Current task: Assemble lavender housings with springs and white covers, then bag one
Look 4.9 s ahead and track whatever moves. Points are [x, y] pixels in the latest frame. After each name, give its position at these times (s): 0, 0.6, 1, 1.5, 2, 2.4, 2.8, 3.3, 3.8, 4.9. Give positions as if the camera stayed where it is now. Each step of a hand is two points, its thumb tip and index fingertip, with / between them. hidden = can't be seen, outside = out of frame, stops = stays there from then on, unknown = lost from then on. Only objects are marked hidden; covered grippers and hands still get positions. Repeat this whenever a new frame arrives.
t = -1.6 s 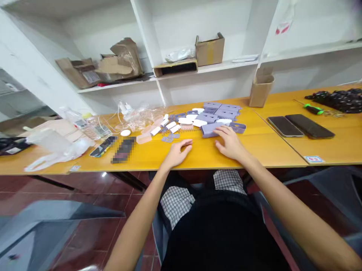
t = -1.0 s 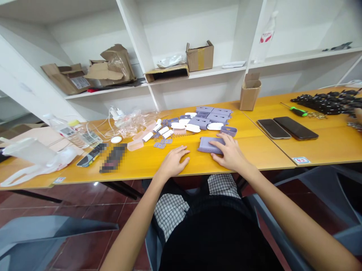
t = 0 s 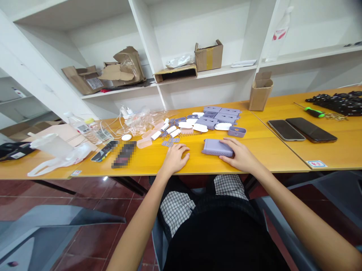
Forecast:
small white roller insert: [176, 133] [176, 133] [176, 133] [176, 132] [174, 131] [190, 151] [195, 152] [197, 151] stops
left hand: [188, 154]/[190, 151] [201, 165]/[200, 146] [191, 156]/[192, 146] [172, 136]/[177, 130] [170, 135]/[177, 126] [189, 157]/[194, 145] [194, 158]/[195, 145] [196, 158]/[195, 144] [197, 157]/[196, 144] [201, 160]/[201, 152]

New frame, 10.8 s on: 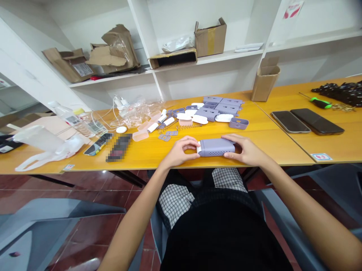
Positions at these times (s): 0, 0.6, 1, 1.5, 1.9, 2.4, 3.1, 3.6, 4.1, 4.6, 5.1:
left hand: [201, 156]/[200, 148] [201, 156]/[200, 148] [200, 156]/[200, 148] [201, 157]/[200, 148] [201, 157]/[200, 148] [201, 156]/[200, 148] [201, 155]/[201, 147] [200, 155]/[201, 146] [199, 152]/[197, 141] [200, 153]/[201, 135] [199, 151]/[198, 137]

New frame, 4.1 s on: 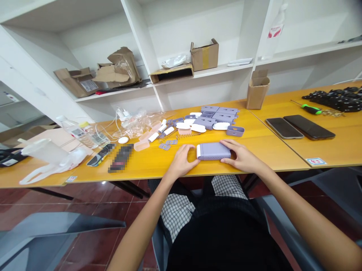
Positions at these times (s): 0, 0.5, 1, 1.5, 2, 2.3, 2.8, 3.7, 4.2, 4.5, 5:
left hand: [199, 160]/[196, 149] [200, 161]/[200, 144] [199, 160]/[197, 145] [200, 163]/[199, 146] [200, 162]/[202, 149] [198, 159]/[198, 150] [200, 165]/[202, 148] [200, 159]/[199, 145] [196, 157]/[191, 145] [189, 155]/[185, 147] [189, 155]/[188, 146]
right hand: [221, 159]/[218, 141] [221, 158]/[218, 141] [221, 158]/[218, 141] [221, 159]/[218, 141] [222, 159]/[218, 141] [221, 158]/[218, 140] [222, 161]/[217, 142] [218, 156]/[216, 140] [221, 154]/[218, 139] [228, 156]/[228, 140] [227, 155]/[231, 143]

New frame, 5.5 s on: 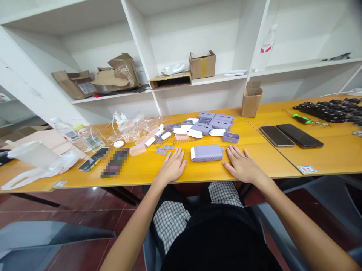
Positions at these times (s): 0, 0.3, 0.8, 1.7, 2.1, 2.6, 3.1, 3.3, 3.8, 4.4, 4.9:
translucent pink cap: [182, 137] [182, 137] [182, 137] [181, 137] [177, 153] [181, 159] [177, 157] [179, 156] [183, 155] [188, 156] [189, 158]
left hand: [185, 161]/[185, 152] [185, 162]/[184, 152] [185, 162]/[184, 153] [185, 134]/[179, 126] [179, 159]/[181, 143] [186, 167]/[180, 154] [183, 164]/[174, 151] [185, 165]/[178, 153] [185, 163]/[182, 149] [186, 162]/[190, 155] [188, 164]/[190, 154]
right hand: [223, 162]/[226, 150] [223, 162]/[226, 150] [223, 162]/[226, 150] [223, 162]/[225, 150] [223, 162]/[226, 150] [223, 162]/[226, 150] [217, 162]/[215, 144] [215, 162]/[211, 149] stops

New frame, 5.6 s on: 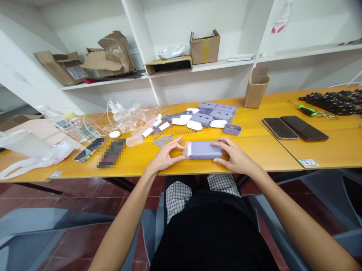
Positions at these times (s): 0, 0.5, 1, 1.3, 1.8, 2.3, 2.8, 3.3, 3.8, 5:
left hand: [186, 158]/[184, 152] [187, 162]/[181, 157] [185, 163]/[181, 155] [186, 164]/[181, 155] [186, 166]/[181, 156] [187, 161]/[186, 155] [187, 160]/[189, 148] [195, 161]/[194, 143] [194, 162]/[192, 144] [192, 157]/[189, 142]
right hand: [215, 158]/[210, 145] [214, 160]/[212, 147] [214, 160]/[212, 147] [214, 160]/[211, 147] [214, 160]/[211, 147] [215, 159]/[212, 145] [216, 158]/[213, 144] [216, 159]/[213, 144] [216, 159]/[213, 145] [221, 152]/[217, 136]

